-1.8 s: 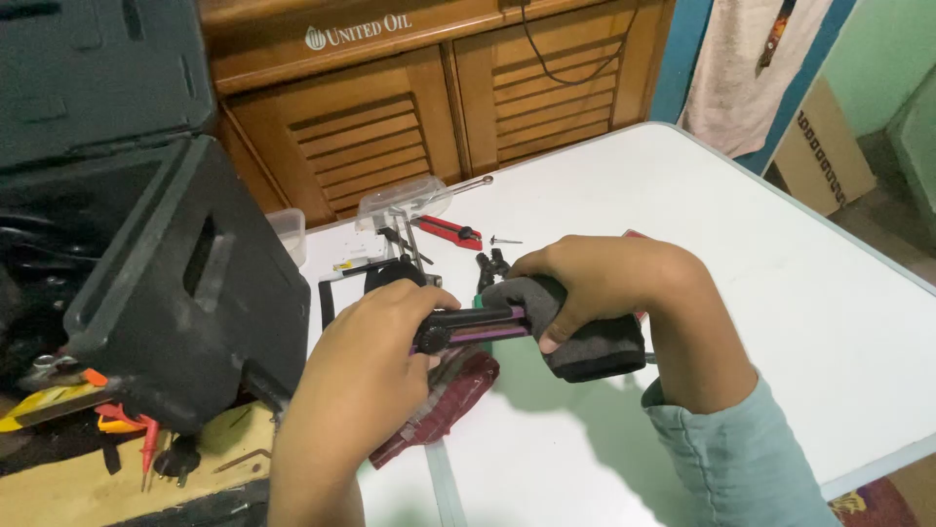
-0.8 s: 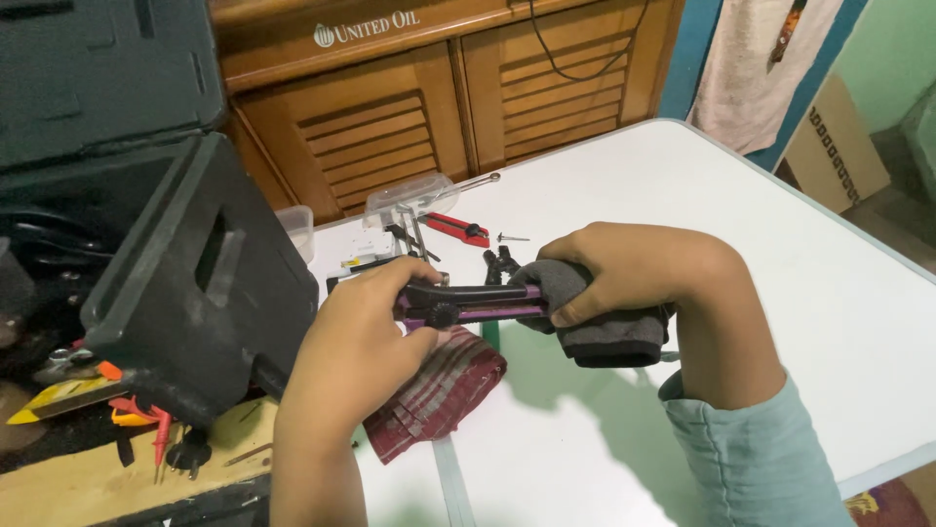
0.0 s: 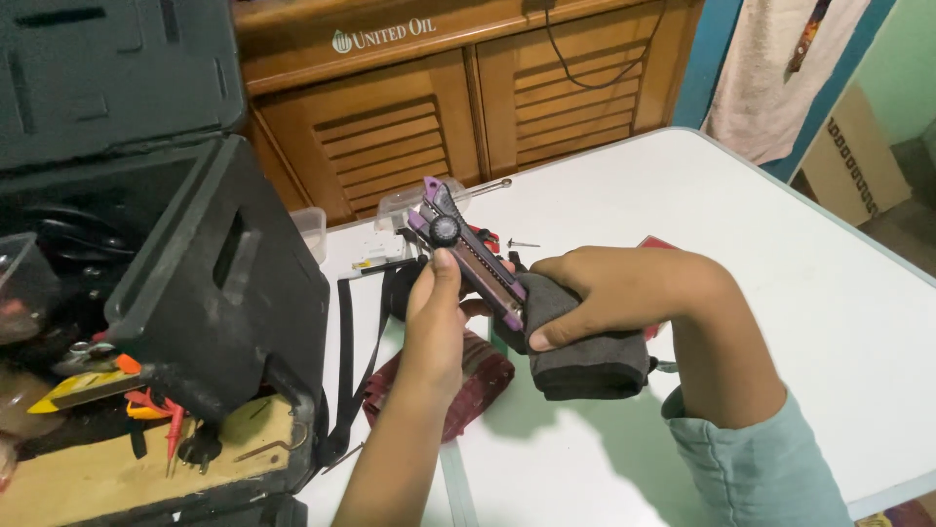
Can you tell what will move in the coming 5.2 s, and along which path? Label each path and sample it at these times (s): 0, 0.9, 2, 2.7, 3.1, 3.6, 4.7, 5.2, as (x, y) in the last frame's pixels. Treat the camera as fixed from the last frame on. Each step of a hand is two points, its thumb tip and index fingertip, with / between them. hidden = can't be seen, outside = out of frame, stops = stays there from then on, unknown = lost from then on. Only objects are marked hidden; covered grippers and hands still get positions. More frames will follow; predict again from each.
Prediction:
purple and black utility knife: (468, 258) (501, 256) (480, 258) (483, 278) (478, 278) (483, 277) (494, 295) (464, 268)
dark gray cloth with black trim: (582, 348) (569, 328) (588, 279) (581, 277) (585, 275) (589, 273) (580, 281) (552, 305)
left hand: (438, 248)/(486, 249) (476, 264)/(511, 282) (482, 274)/(484, 302) (518, 288)/(496, 284) (495, 278)/(495, 290) (493, 283)/(493, 268) (522, 303)/(502, 302) (475, 276)/(480, 253)
right hand: (537, 349)/(526, 309) (527, 351)/(519, 292) (547, 292)/(544, 226) (552, 295)/(536, 223) (557, 295)/(540, 220) (556, 292)/(546, 221) (538, 303)/(529, 234) (522, 327)/(507, 260)

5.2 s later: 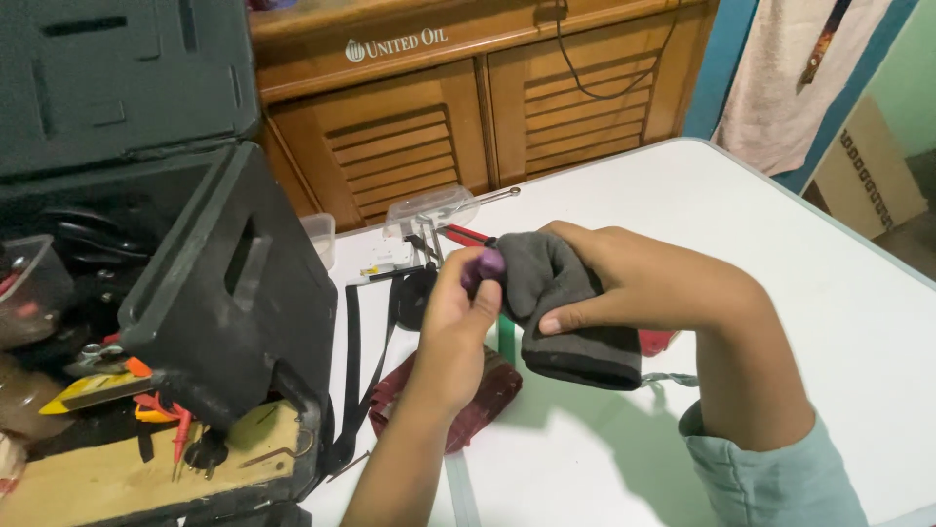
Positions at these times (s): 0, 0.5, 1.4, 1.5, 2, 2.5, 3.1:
purple and black utility knife: (484, 272) (437, 316) (455, 326) (467, 332) (474, 353) outside (141, 510)
dark gray cloth with black trim: (567, 312) (547, 352) (553, 354) (567, 353) (599, 396) (587, 387) (587, 387)
left hand: (495, 280)/(501, 258) (418, 279)/(421, 278) (449, 316)/(449, 294) (448, 313)/(445, 294) (454, 309)/(449, 311) outside (109, 512)/(130, 483)
right hand: (543, 332)/(527, 265) (521, 375)/(506, 307) (515, 378)/(515, 314) (538, 375)/(525, 321) (509, 418)/(500, 364) outside outside/(156, 517)

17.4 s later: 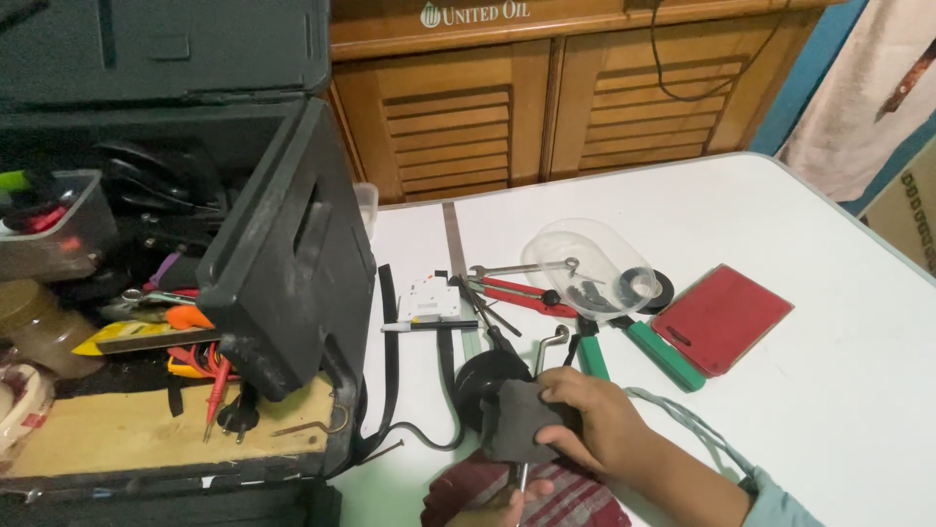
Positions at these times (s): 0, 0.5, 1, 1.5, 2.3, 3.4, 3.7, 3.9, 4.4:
dark gray cloth with black trim: (524, 422) (519, 394) (518, 388) (589, 456) (527, 383) (547, 365) stops
L-shaped metal socket wrench: hidden hidden (520, 433) (558, 470) (510, 424) (526, 429) stops
right hand: (540, 442)/(548, 394) (540, 404)/(530, 377) (527, 436)/(514, 368) (604, 524)/(595, 427) (534, 425)/(542, 355) (559, 414)/(558, 345) stops

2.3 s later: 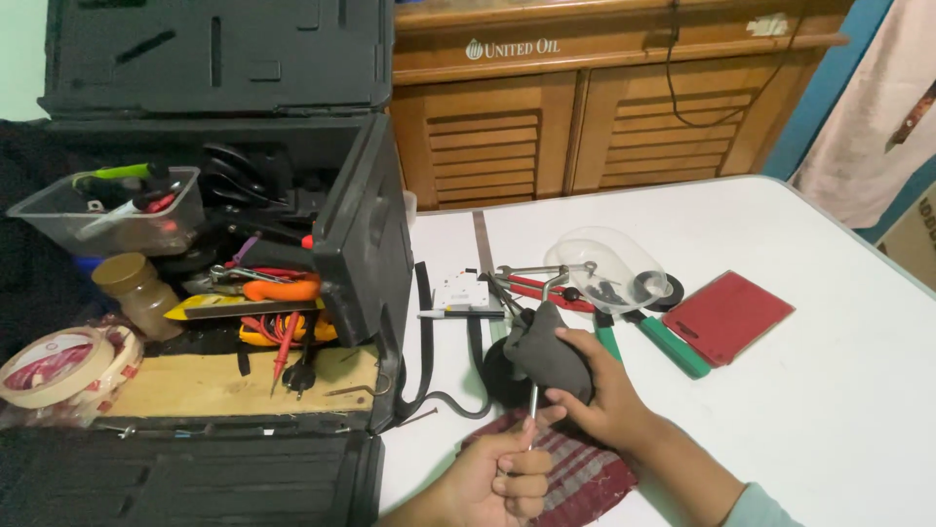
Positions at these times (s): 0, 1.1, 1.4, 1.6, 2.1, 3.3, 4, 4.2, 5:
dark gray cloth with black trim: (548, 356) (566, 340) (563, 339) (562, 338) (561, 340) (625, 323) (619, 338) (621, 338) (628, 334)
L-shaped metal socket wrench: (534, 389) (548, 394) (547, 393) (546, 392) (547, 394) (568, 390) (581, 399) stops
left hand: (530, 426)/(554, 413) (536, 437)/(563, 432) (535, 434)/(563, 430) (534, 435)/(563, 431) (535, 435)/(562, 431) (545, 449)/(573, 452) (552, 458)/(580, 468) stops
right hand: (554, 393)/(562, 332) (576, 383)/(576, 322) (575, 382)/(575, 321) (575, 382)/(575, 322) (576, 382)/(573, 321) (655, 299)/(609, 305) (631, 314)/(590, 328) (655, 309)/(598, 318) (651, 309)/(623, 304)

